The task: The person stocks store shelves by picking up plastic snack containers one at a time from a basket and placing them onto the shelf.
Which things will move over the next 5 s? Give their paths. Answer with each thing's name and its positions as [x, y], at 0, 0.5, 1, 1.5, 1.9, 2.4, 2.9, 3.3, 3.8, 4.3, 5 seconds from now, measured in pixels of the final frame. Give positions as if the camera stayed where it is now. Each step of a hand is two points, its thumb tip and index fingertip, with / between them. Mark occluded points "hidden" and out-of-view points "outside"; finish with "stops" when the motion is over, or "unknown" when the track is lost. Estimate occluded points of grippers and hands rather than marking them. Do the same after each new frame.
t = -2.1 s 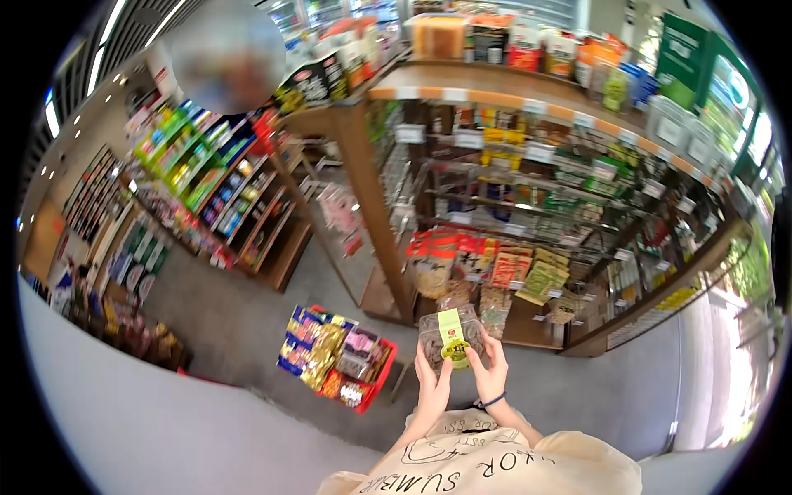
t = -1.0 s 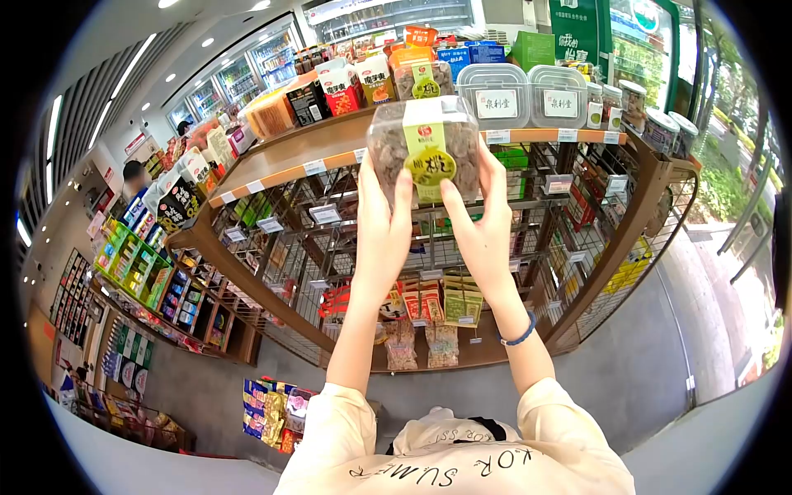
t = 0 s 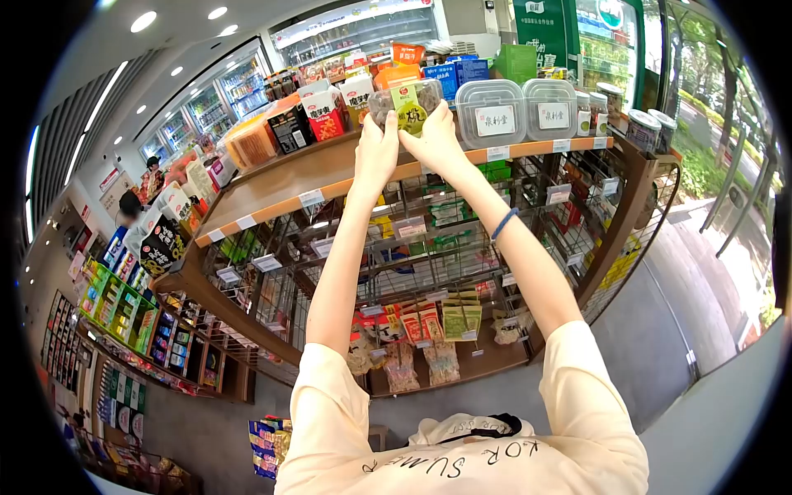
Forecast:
clear snack box with green label: [406, 106] [412, 108] [413, 109] [415, 111] [419, 117] stops
left hand: [390, 112]/[377, 114] [404, 119]/[377, 120] [410, 118]/[380, 122] [409, 121]/[382, 122] [396, 150]/[377, 128] [447, 441]/[446, 434] [488, 457]/[480, 444] [439, 470]/[428, 463] [347, 482]/[348, 478] [295, 464]/[292, 464] [302, 451]/[306, 455]
right hand: [397, 135]/[444, 102] [405, 139]/[454, 101] [411, 133]/[448, 93] [409, 135]/[446, 92] [406, 172]/[421, 122] [496, 409]/[494, 404] [462, 396]/[456, 389] [445, 452]/[440, 441] [367, 460]/[373, 459] [341, 455]/[343, 462] [331, 451]/[329, 459]

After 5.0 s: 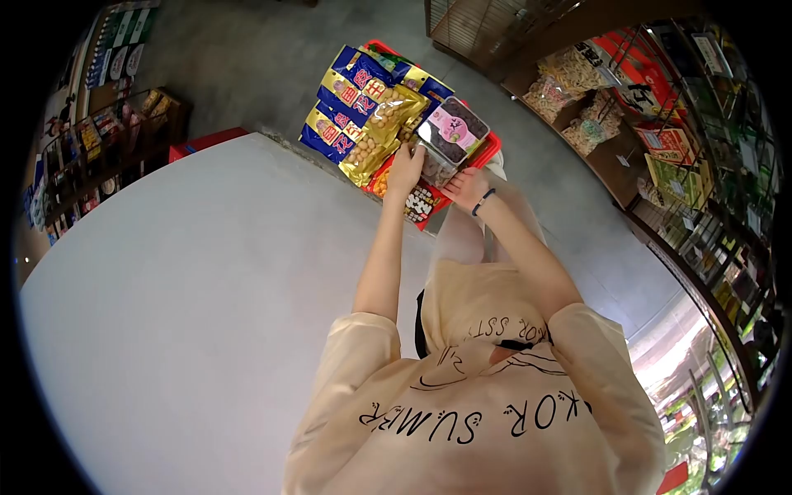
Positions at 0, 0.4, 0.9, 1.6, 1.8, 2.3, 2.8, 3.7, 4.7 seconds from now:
clear snack box with green label: [437, 168] [435, 179] [441, 206] [500, 292] [528, 313] [598, 375] [653, 406] hidden hidden
left hand: [421, 144]/[412, 144] [436, 158]/[411, 156] [427, 215]/[413, 191] [479, 320]/[484, 256] [504, 332]/[513, 283] [590, 403]/[601, 381] [641, 422]/[667, 404] unknown
right hand: [463, 167]/[444, 168] [465, 172]/[445, 175] [476, 203]/[459, 205] [528, 288]/[523, 251] [555, 325]/[558, 279] [603, 379]/[627, 351] [642, 413]/[667, 402] unknown

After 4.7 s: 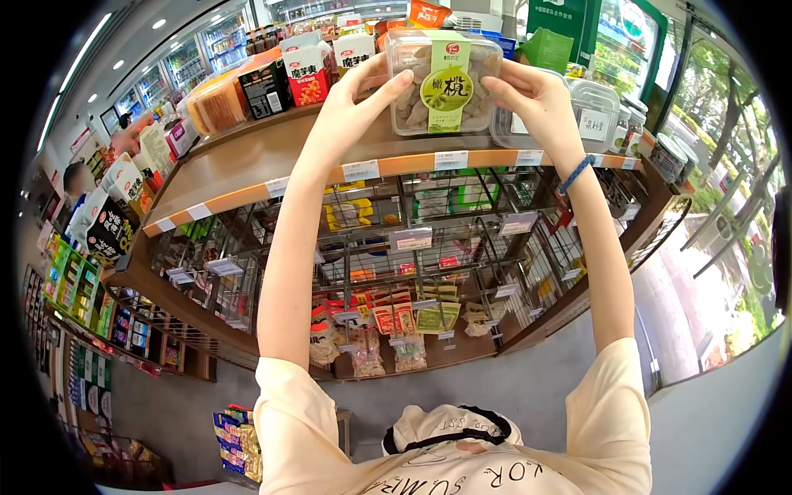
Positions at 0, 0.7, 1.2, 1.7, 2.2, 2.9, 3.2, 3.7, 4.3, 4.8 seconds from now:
clear snack box with green label: [444, 84] [443, 103] [444, 105] [449, 104] [454, 109] [454, 109] [454, 109] [454, 109] [454, 109] hidden
left hand: [409, 80]/[389, 61] [418, 105]/[389, 81] [420, 107]/[391, 86] [428, 106]/[404, 86] [427, 121]/[390, 94] [503, 435]/[500, 418] [524, 421]/[520, 403] [473, 452]/[462, 441] outside/[366, 493] outside
right hand: [489, 82]/[489, 60] [488, 98]/[490, 62] [488, 93]/[490, 60] [493, 93]/[495, 62] [499, 131]/[519, 80] [506, 407]/[504, 400] [478, 408]/[470, 395] [481, 420]/[475, 409] [407, 466]/[404, 455] [383, 466]/[380, 457]

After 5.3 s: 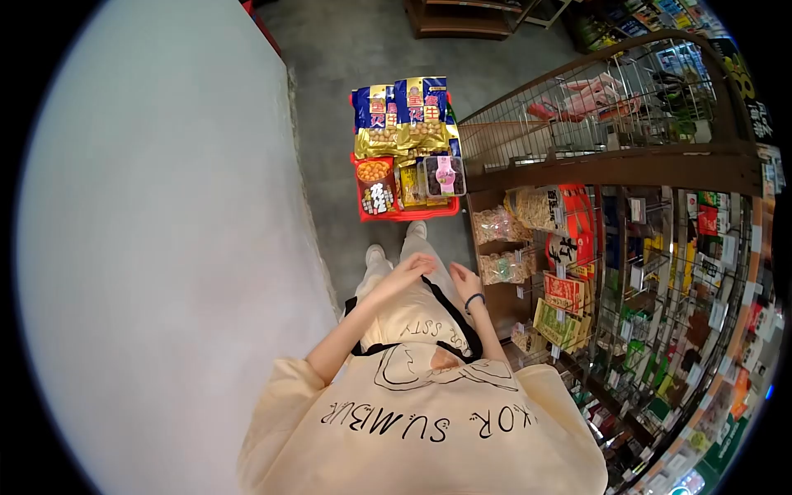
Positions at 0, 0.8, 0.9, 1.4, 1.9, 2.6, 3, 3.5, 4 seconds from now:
clear plum box with pink label: [444, 176] [444, 176] [443, 177] [440, 178] [439, 179] [450, 180] [461, 200] [521, 233] [610, 323]
left hand: [429, 267]/[435, 261] [433, 188]/[424, 180] [430, 186]/[415, 176] [440, 177]/[425, 169] [440, 178]/[423, 169] [457, 186]/[439, 172] [463, 206]/[446, 186] [513, 250]/[510, 207] [590, 351]/[615, 295]
right hand: [451, 268]/[453, 262] [462, 190]/[473, 179] [461, 184]/[469, 175] [450, 180]/[454, 171] [449, 182]/[450, 173] [461, 193]/[463, 178] [470, 224]/[482, 202] [513, 262]/[540, 250] [584, 351]/[614, 355]

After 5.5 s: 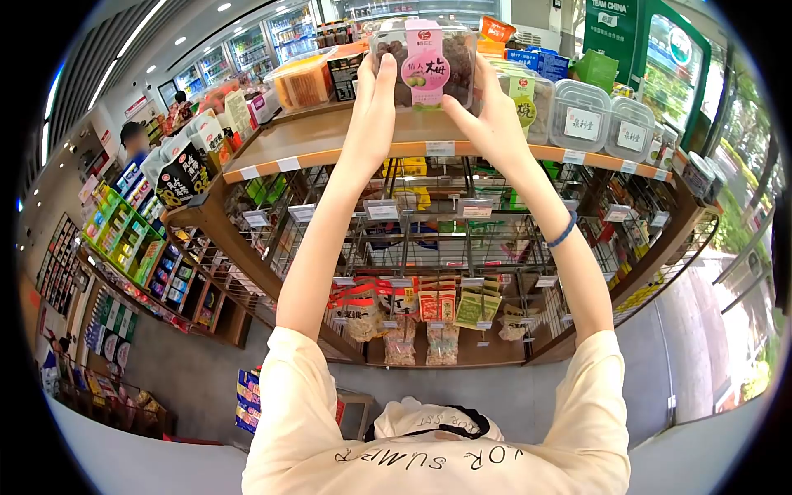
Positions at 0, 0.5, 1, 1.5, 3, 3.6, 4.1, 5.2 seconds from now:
clear plum box with pink label: [423, 66] [411, 82] [420, 89] [424, 89] hidden hidden hidden hidden
left hand: [391, 55]/[375, 55] [393, 65]/[380, 77] [419, 86]/[386, 86] [425, 97]/[390, 80] [414, 432]/[407, 417] [348, 442]/[341, 429] [311, 440]/[306, 434] [306, 410]/[309, 415]
right hand: [446, 101]/[473, 52] [413, 95]/[455, 70] [416, 93]/[465, 79] [423, 87]/[456, 85] [413, 394]/[407, 379] [375, 430]/[379, 421] [339, 422]/[344, 417] [304, 392]/[304, 386]

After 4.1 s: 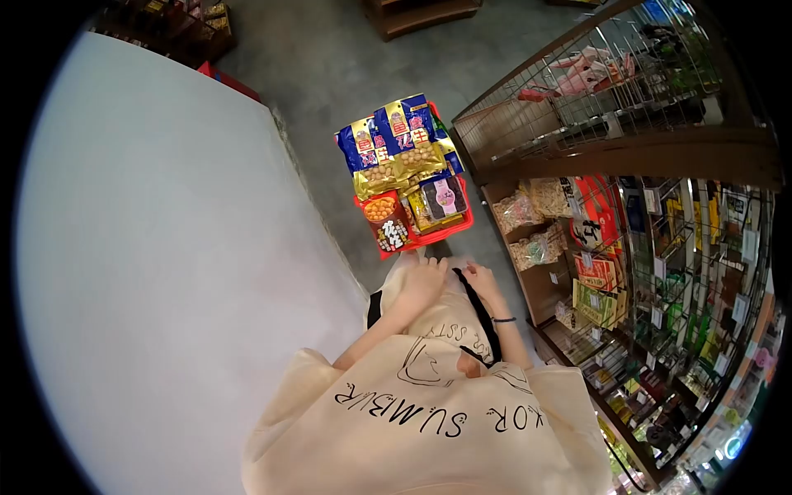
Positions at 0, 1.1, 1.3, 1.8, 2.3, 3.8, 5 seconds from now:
clear plum box with pink label: [443, 197] [443, 196] [443, 198] [440, 201] [444, 210] [689, 448] hidden
left hand: [441, 279]/[440, 264] [437, 206]/[426, 205] [434, 208]/[420, 200] [437, 209]/[424, 200] [437, 231]/[423, 201] [659, 467]/[699, 445] unknown
right hand: [464, 268]/[467, 262] [459, 194]/[462, 185] [455, 194]/[460, 186] [452, 201]/[456, 192] [462, 219]/[467, 201] [660, 453]/[674, 455] unknown

